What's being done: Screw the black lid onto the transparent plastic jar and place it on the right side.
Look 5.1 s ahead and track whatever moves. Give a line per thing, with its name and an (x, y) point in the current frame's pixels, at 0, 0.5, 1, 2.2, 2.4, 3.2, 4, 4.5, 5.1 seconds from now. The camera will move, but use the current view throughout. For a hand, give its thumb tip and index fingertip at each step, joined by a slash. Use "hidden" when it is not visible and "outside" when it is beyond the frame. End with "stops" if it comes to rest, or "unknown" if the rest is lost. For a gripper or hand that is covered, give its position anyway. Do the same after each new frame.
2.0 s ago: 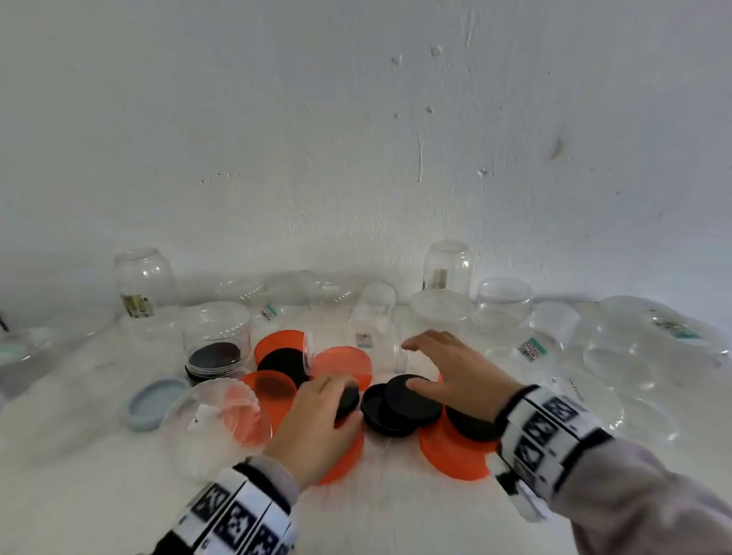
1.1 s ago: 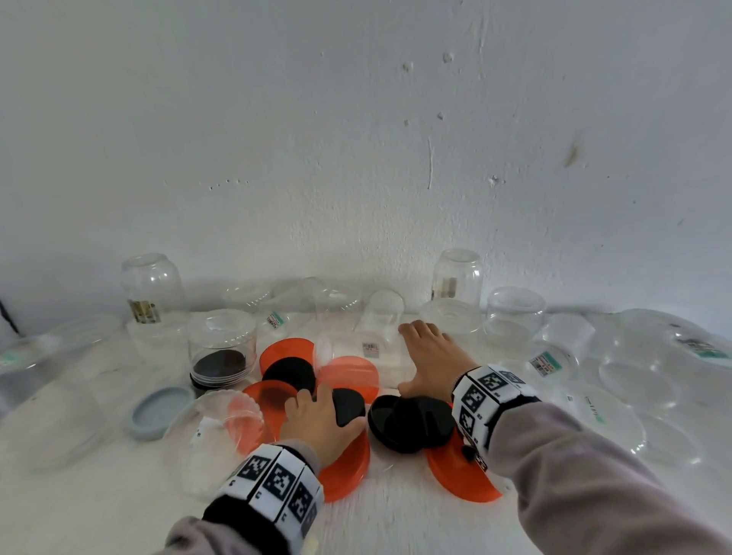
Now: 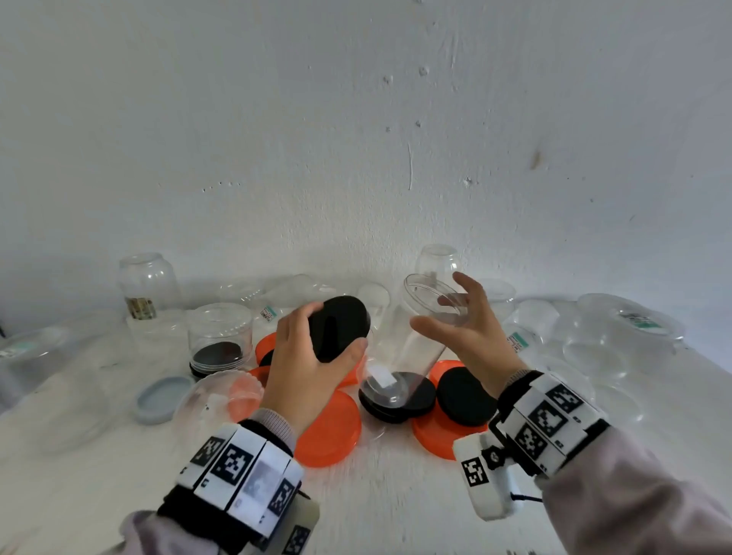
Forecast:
black lid: (339, 327) (359, 310) (383, 313) (411, 344) (408, 345) stops
transparent plastic jar: (409, 341) (397, 410) (404, 395) (409, 404) stops
left hand: (360, 341)/(325, 301) (380, 321)/(349, 286) (401, 325)/(368, 285) (431, 373)/(396, 307) (414, 388)/(378, 319) (422, 408)/(399, 356) stops
right hand: (409, 320)/(449, 269) (378, 380)/(404, 335) (387, 371)/(413, 324) (404, 407)/(408, 344) (428, 394)/(424, 330) (403, 377)/(368, 329) (388, 379)/(377, 328) (391, 376)/(373, 330) (376, 374)/(386, 334)

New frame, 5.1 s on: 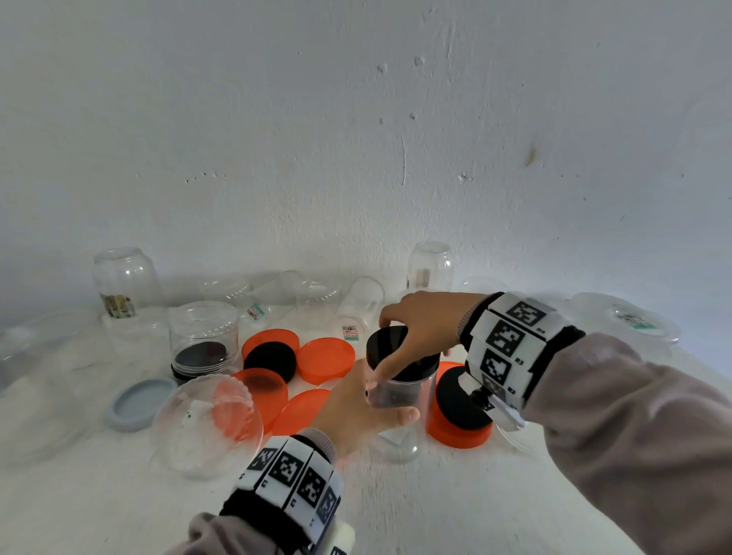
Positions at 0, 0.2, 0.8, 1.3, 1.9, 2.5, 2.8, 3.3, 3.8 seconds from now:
right hand: (370, 378)/(379, 335) (384, 383)/(365, 327) (393, 385)/(361, 333) (390, 382)/(361, 333) (373, 381)/(374, 335) (372, 380)/(375, 332) (374, 378)/(370, 333) (382, 380)/(366, 327) (375, 371)/(373, 325)

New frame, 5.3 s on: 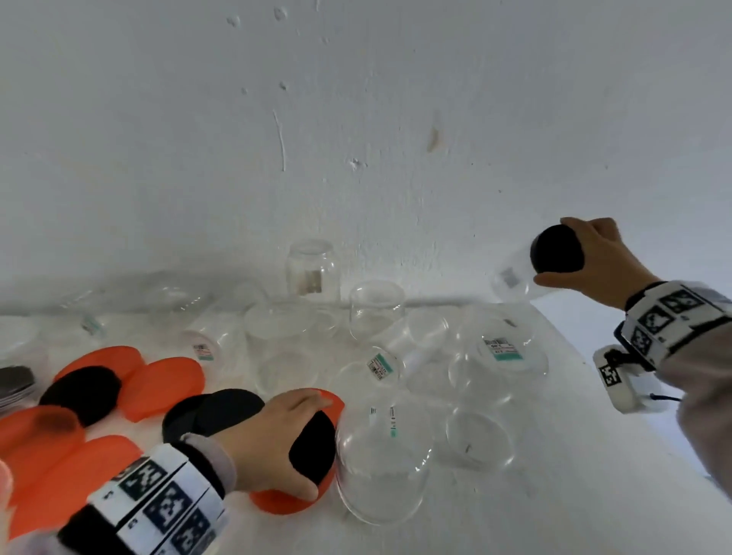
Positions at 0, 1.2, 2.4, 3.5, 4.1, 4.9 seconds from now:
black lid: (557, 252) (523, 257) hidden (450, 283) stops
transparent plastic jar: (528, 272) (512, 293) hidden (433, 327) stops
black lid: (312, 447) (301, 421) (128, 479) outside (12, 391) (145, 417)
transparent plastic jar: (492, 391) (492, 391) (457, 335) (156, 459) (172, 448) (170, 494)
left hand: (326, 485)/(336, 389) (318, 451)/(308, 365) (202, 488)/(211, 383) (36, 366)/(78, 299) (86, 377)/(97, 332) (171, 443)/(190, 350)
right hand: (537, 281)/(561, 224) (517, 282)/(525, 251) (463, 368)/(455, 270) (180, 477)/(194, 472) outside/(194, 455) (156, 529)/(191, 407)

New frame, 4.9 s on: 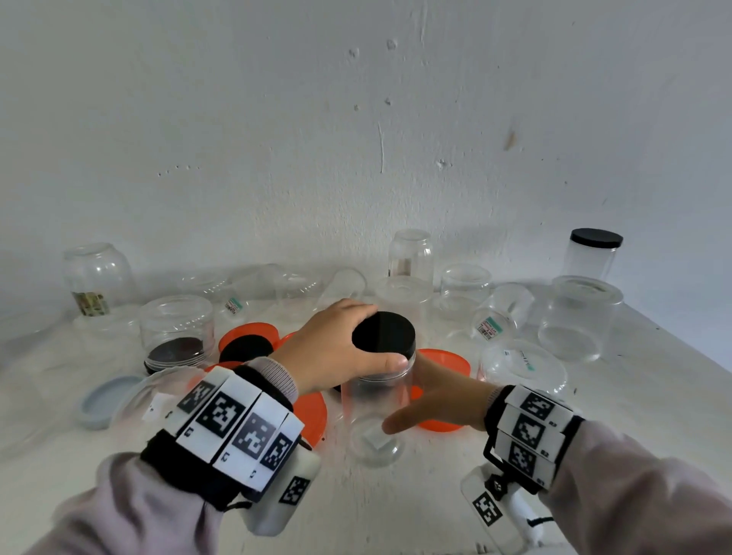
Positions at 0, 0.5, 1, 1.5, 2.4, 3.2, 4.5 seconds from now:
left hand: (406, 354)/(383, 300) (404, 379)/(364, 305) (394, 405)/(369, 332) (393, 400)/(366, 331) (395, 400)/(369, 333) (397, 402)/(371, 342) (397, 398)/(369, 333)
right hand: (379, 426)/(369, 350) (395, 431)/(386, 346) (364, 368)/(344, 300) (375, 372)/(338, 324) (369, 381)/(344, 323) (341, 372)/(370, 324) (359, 378)/(352, 323)

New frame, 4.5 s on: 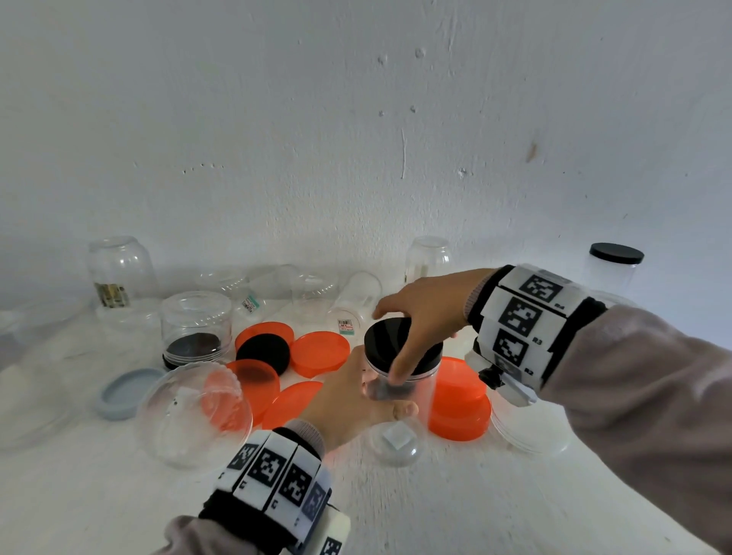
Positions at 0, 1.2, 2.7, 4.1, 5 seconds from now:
right hand: (384, 382)/(374, 327) (389, 374)/(369, 326) (392, 380)/(358, 327) (381, 377)/(368, 322) (372, 370)/(369, 320)

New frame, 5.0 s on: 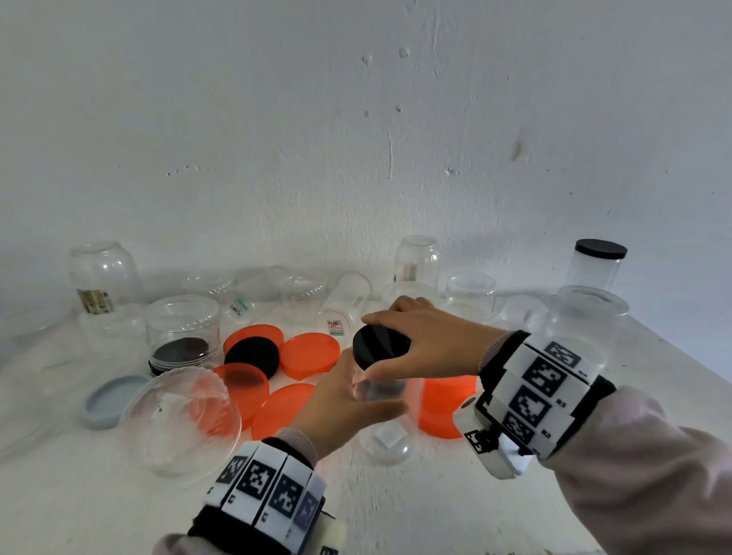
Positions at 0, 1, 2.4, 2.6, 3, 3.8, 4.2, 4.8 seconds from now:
black lid: (382, 348) (402, 346) (559, 250) (556, 250) (558, 244) (566, 246) stops
transparent plastic jar: (385, 409) (389, 406) (553, 275) (551, 274) (552, 273) (559, 275) stops
black lid: hidden hidden (382, 368) (382, 368) (378, 363) (375, 355) (367, 329) (338, 307)
transparent plastic jar: (520, 314) (520, 314) (520, 314) (520, 314) (520, 314) (520, 320) (508, 274) (438, 315)
left hand: (408, 404)/(384, 343) (398, 425)/(397, 369) (398, 384)/(373, 349) (398, 383)/(373, 350) (396, 374)/(368, 345) (395, 370)/(351, 325) (393, 347)/(347, 312) (366, 308)/(324, 302)
right hand: (360, 370)/(357, 320) (375, 365)/(383, 318) (554, 271)/(556, 239) (552, 267)/(560, 244) (547, 268)/(551, 250) (535, 345)/(477, 306) (514, 305)/(494, 239) (451, 334)/(463, 278)

